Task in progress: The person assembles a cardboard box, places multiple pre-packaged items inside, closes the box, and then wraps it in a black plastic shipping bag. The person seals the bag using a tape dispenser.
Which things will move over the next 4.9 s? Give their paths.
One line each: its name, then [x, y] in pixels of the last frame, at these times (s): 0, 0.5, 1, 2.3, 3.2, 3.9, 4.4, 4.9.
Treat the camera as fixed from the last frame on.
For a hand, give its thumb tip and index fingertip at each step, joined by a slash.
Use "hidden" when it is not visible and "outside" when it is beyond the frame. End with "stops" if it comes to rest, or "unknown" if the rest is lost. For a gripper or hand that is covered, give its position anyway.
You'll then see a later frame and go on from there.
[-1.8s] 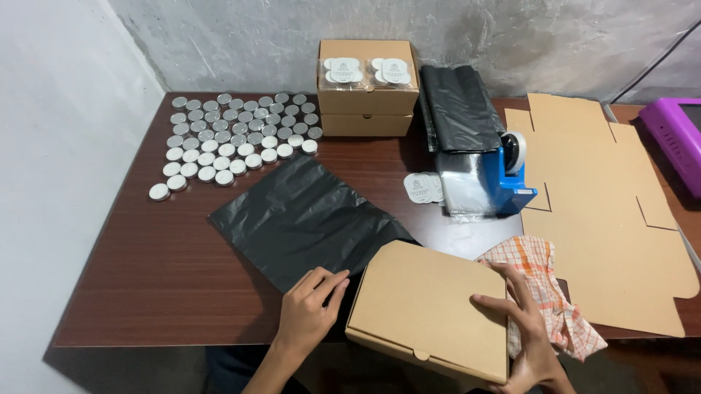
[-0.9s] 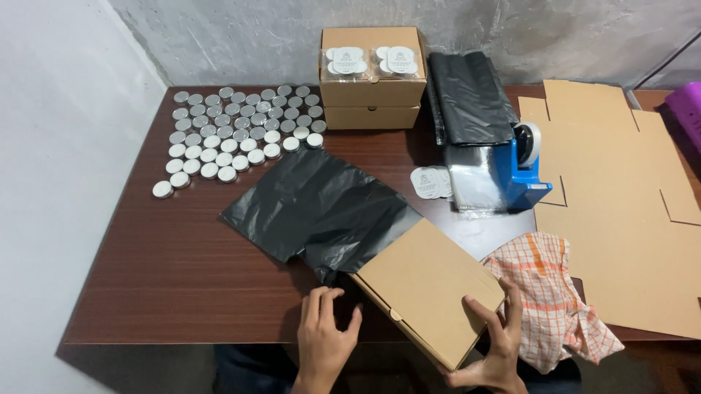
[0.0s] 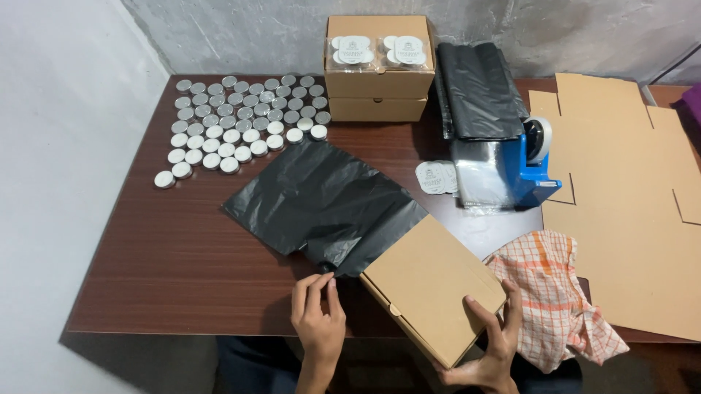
brown cardboard box: [434, 288] [412, 297] [411, 294] [385, 297] [404, 323] [393, 307] [393, 315] hidden
black plastic shipping bag: [323, 206] [314, 202] [311, 207] [310, 203] [373, 212] [370, 197] [381, 217] [382, 224]
left hand: [329, 278]/[332, 274] [351, 302]/[333, 279] [352, 309]/[345, 296] [333, 329]/[315, 279] [337, 330]/[341, 297] [378, 378]/[328, 276] [369, 336]/[324, 283] [357, 292]/[334, 293]
right hand: [432, 358]/[469, 301] [400, 369]/[448, 314] [402, 363]/[447, 315] [454, 292]/[447, 260] [473, 282]/[445, 280] [431, 373]/[442, 260] [416, 332]/[447, 280] [425, 294]/[443, 285]

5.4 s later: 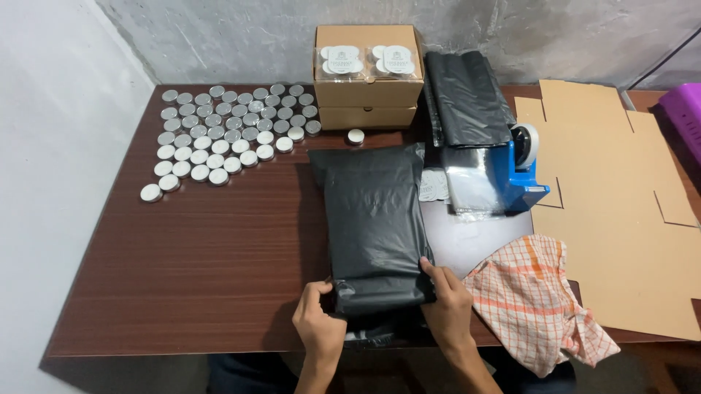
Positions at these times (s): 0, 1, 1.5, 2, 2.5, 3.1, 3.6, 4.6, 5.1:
black plastic shipping bag: [375, 235] [372, 231] [377, 241] [378, 245] [378, 240] [378, 229] [374, 211] [375, 200] [377, 206]
left hand: [328, 296]/[331, 289] [339, 286]/[331, 246] [309, 323]/[331, 304] [300, 314]/[316, 337] [306, 294]/[332, 290] [311, 305]/[331, 289] [310, 274]/[308, 289] [355, 261]/[351, 235] [391, 265]/[380, 233]
right hand: [435, 287]/[423, 259] [430, 283]/[411, 238] [459, 305]/[429, 288] [482, 273]/[441, 277] [452, 276]/[432, 270] [463, 273]/[434, 265] [456, 253]/[461, 266] [391, 259]/[382, 232] [534, 194]/[534, 189]

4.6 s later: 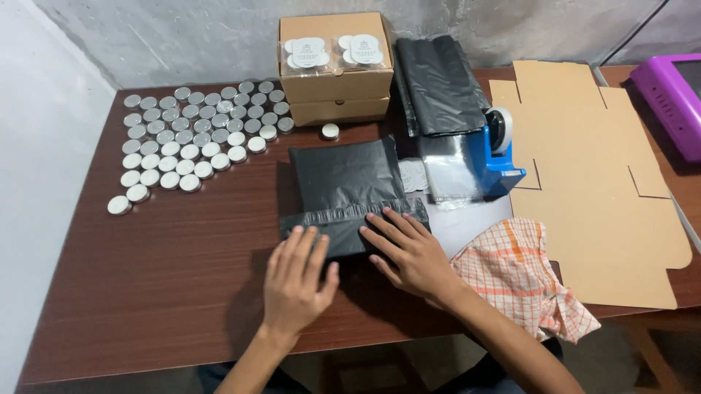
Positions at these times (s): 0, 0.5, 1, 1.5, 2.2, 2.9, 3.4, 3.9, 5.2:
black plastic shipping bag: [349, 197] [352, 202] [353, 199] [351, 198] [350, 201] [341, 200] [343, 200] [322, 214] [318, 228]
left hand: [332, 260]/[325, 235] [370, 262]/[357, 229] [360, 252]/[349, 230] [359, 248]/[349, 231] [361, 247]/[348, 223] [355, 243]/[351, 218] [356, 247]/[351, 218] [276, 248]/[287, 227] [293, 255]/[277, 220]
right hand: [370, 255]/[358, 228] [510, 179]/[510, 174] [513, 165]/[513, 169] [509, 178]/[510, 185] [507, 188]/[505, 186] [362, 209]/[359, 207] [373, 191]/[381, 167] [377, 196]/[382, 175] [334, 216]/[323, 206]

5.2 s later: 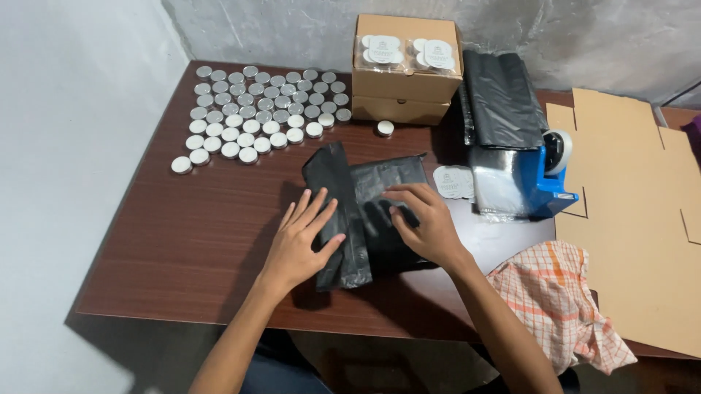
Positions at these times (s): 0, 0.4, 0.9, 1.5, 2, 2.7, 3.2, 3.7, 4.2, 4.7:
black plastic shipping bag: [372, 217] [374, 216] [378, 217] [381, 219] [409, 239] [413, 239] [417, 233] [406, 242] [401, 250] [400, 252]
left hand: [344, 239]/[334, 203] [355, 236]/[346, 205] [358, 237]/[347, 205] [321, 182]/[316, 169] [354, 309]/[346, 302] [346, 314]/[344, 310] [337, 249]/[326, 216] [330, 282]/[325, 276] [435, 328]/[447, 311] [440, 318]/[442, 305]
right hand: [391, 208]/[382, 197] [386, 228]/[367, 212] [382, 231]/[363, 210] [371, 270]/[359, 244] [450, 278]/[447, 266] [402, 300]/[397, 274] [425, 317]/[450, 275] [446, 318]/[462, 257] [444, 326]/[441, 321] [466, 306]/[456, 297]

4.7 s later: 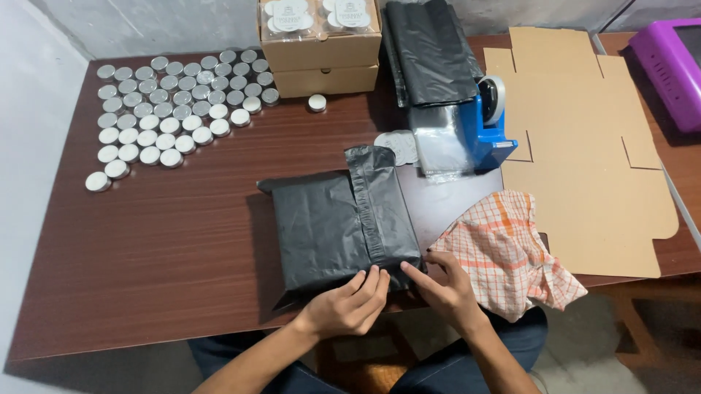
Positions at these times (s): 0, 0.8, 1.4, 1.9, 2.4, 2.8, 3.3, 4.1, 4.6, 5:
black plastic shipping bag: [342, 230] [340, 227] [336, 226] [339, 216] [335, 213] [334, 211] stops
left hand: [386, 291]/[388, 277] [369, 298]/[383, 272] [378, 260]/[383, 256] [373, 261]/[373, 254] [364, 253]/[365, 249] [369, 253]/[366, 243] [368, 252]/[366, 243] [362, 255]/[351, 244] stops
right hand: [419, 271]/[405, 264] [409, 274]/[420, 252] [408, 267]/[415, 247] [519, 135]/[514, 135] [510, 133]/[502, 141] [512, 145]/[509, 158] [498, 153]/[498, 158] [382, 265]/[383, 258] [373, 257]/[381, 257] [374, 256]/[381, 259]

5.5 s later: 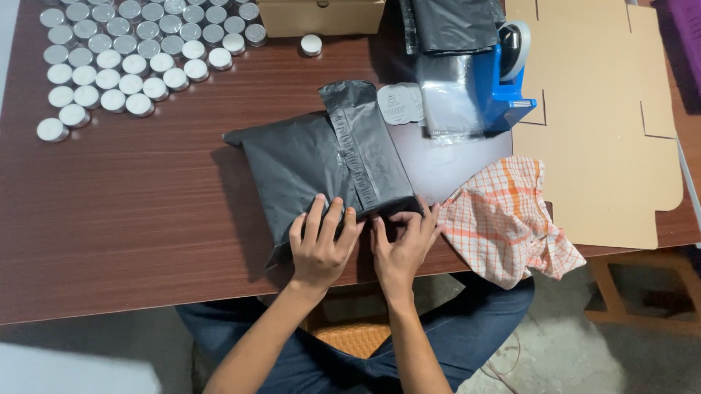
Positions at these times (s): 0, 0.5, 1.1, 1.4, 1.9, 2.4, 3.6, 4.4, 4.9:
black plastic shipping bag: [324, 171] [327, 171] [327, 168] [328, 173] [324, 175] [322, 176] [314, 177] [303, 214] [303, 215]
left hand: [363, 219]/[352, 212] [364, 218]/[354, 211] [366, 217]/[355, 210] [389, 227]/[363, 206] [395, 203]/[398, 187] [414, 204]/[394, 192] [337, 195]/[311, 151] [345, 212]/[370, 175] [301, 274]/[230, 233]
right hand: [375, 219]/[392, 224] [384, 219]/[404, 219] [388, 210]/[414, 182] [409, 211]/[424, 189] [415, 198]/[408, 191] [415, 198]/[405, 181] [358, 121]/[348, 95] [435, 184]/[426, 170] [349, 159]/[323, 169]

